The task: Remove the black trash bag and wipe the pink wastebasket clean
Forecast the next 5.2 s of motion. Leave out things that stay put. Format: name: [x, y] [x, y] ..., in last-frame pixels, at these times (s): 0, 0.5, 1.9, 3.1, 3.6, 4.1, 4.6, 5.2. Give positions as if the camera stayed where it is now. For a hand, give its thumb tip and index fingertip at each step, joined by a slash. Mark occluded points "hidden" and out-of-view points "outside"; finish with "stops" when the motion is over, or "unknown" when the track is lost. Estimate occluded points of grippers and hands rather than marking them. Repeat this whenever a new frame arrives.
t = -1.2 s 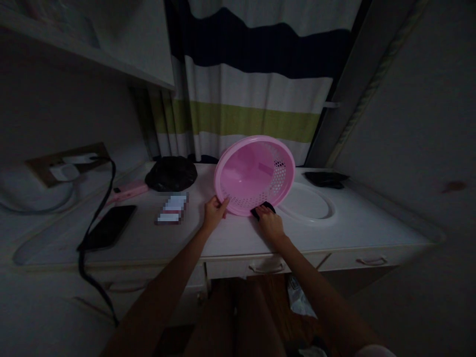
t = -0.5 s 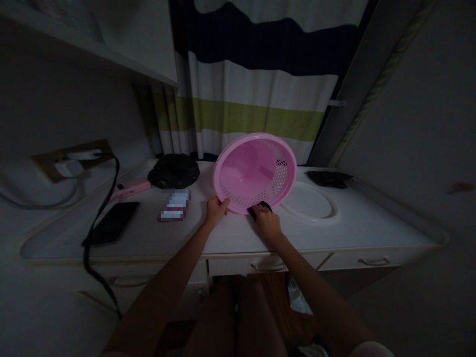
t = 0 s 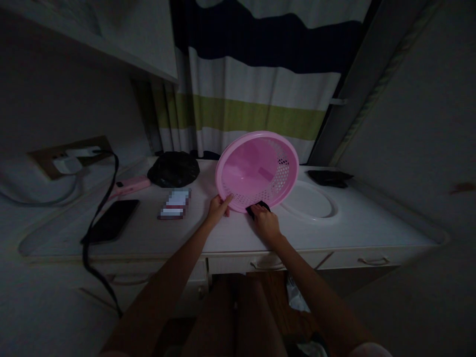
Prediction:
small black wiping cloth: [258, 207] [260, 207] [268, 206] [262, 207] [260, 207] [270, 203] [257, 207] [263, 205]
right hand: [256, 214]/[250, 208] [260, 214]/[254, 206] [265, 212]/[260, 206] [260, 214]/[254, 207] [260, 214]/[254, 207] [268, 210]/[262, 204] [256, 214]/[249, 208] [261, 211]/[255, 206]

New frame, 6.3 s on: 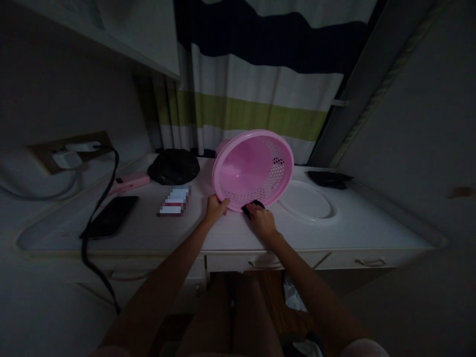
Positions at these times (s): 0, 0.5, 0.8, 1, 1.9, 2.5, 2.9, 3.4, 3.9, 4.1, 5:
pink plastic wastebasket: [253, 172] [250, 172] [251, 171] [252, 171] [246, 171] [263, 177] [267, 178] [273, 175] stops
small black wiping cloth: [253, 206] [264, 202] [257, 205] [251, 207] [244, 209] [250, 184] [240, 186] [244, 190] [248, 187] [242, 190] [241, 189]
left hand: [229, 200]/[227, 205] [225, 198]/[222, 204] [223, 192]/[221, 193] [229, 195]/[225, 195] [222, 194]/[217, 186] [236, 208]/[232, 199] [238, 205]/[237, 201] [242, 205]/[243, 195] stops
right hand: [252, 212]/[246, 206] [261, 209]/[255, 205] [256, 211]/[251, 209] [250, 212]/[245, 210] [244, 214]/[237, 210] [253, 181]/[249, 177] [242, 186]/[239, 183] [246, 194]/[242, 188] [247, 192]/[243, 187] [244, 194]/[237, 188] [243, 192]/[236, 184]

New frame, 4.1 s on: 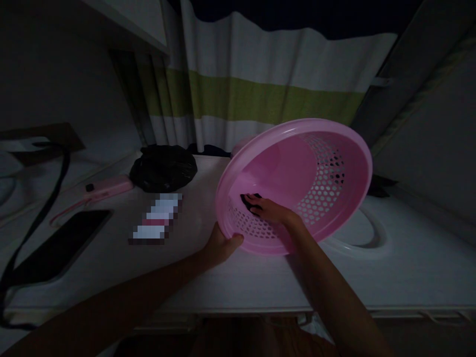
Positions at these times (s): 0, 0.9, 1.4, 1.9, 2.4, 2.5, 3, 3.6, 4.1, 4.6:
small black wiping cloth: [249, 201] [247, 200] [249, 201] [253, 195] [239, 202] [240, 201] [258, 198] [255, 196] [256, 194] [245, 196]
right hand: [252, 209]/[241, 198] [250, 205]/[240, 193] [253, 206]/[243, 196] [252, 199]/[251, 195] [243, 206]/[234, 194] [242, 204]/[233, 192] [252, 199]/[256, 204] [253, 200]/[252, 195] [258, 202]/[255, 199] [247, 204]/[240, 194]

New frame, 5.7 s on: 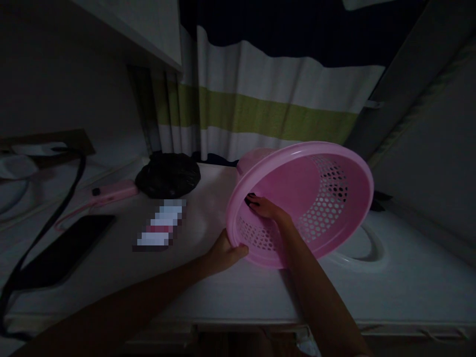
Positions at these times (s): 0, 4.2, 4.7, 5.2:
small black wiping cloth: [251, 199] [260, 206] [244, 209] [251, 210]
left hand: [248, 248]/[256, 231] [248, 248]/[250, 242] [250, 250]/[254, 225] [249, 251]/[255, 233]
right hand: [250, 204]/[245, 197] [258, 209]/[259, 209] [246, 209]/[237, 203] [253, 213]/[246, 207]

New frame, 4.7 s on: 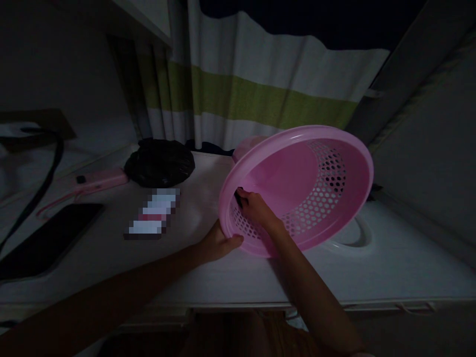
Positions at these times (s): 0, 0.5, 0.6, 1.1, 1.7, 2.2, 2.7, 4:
pink plastic wastebasket: [295, 189] [292, 191] [292, 191] [294, 192] [294, 189] [291, 190] [288, 189] [275, 179]
small black wiping cloth: [239, 197] [246, 198] [244, 201] [245, 191] [247, 184] [243, 193] stops
left hand: [245, 238]/[249, 213] [244, 238]/[249, 221] [243, 238]/[249, 219] [242, 241]/[246, 235] [241, 234]/[246, 220] [242, 233]/[248, 211] [241, 231]/[245, 210] [233, 215]/[233, 207]
right hand: [241, 198]/[232, 192] [248, 202]/[241, 196] [246, 206]/[236, 197] [244, 192]/[239, 190] [243, 185]/[246, 186] [244, 200]/[235, 188] [238, 198]/[232, 182] [244, 200]/[232, 189]

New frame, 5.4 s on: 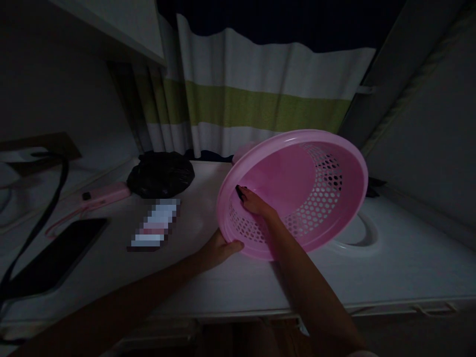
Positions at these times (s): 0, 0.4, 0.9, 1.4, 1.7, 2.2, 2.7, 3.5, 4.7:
small black wiping cloth: [240, 192] [241, 188] [255, 188] [245, 190] [243, 189] [258, 185] [240, 191] [241, 191] [250, 194]
right hand: [242, 197]/[236, 185] [243, 192]/[239, 187] [253, 189]/[259, 189] [241, 190]/[238, 187] [240, 189]/[237, 186] [252, 190]/[257, 189] [238, 193]/[232, 186] [244, 197]/[238, 190] [248, 200]/[248, 193]

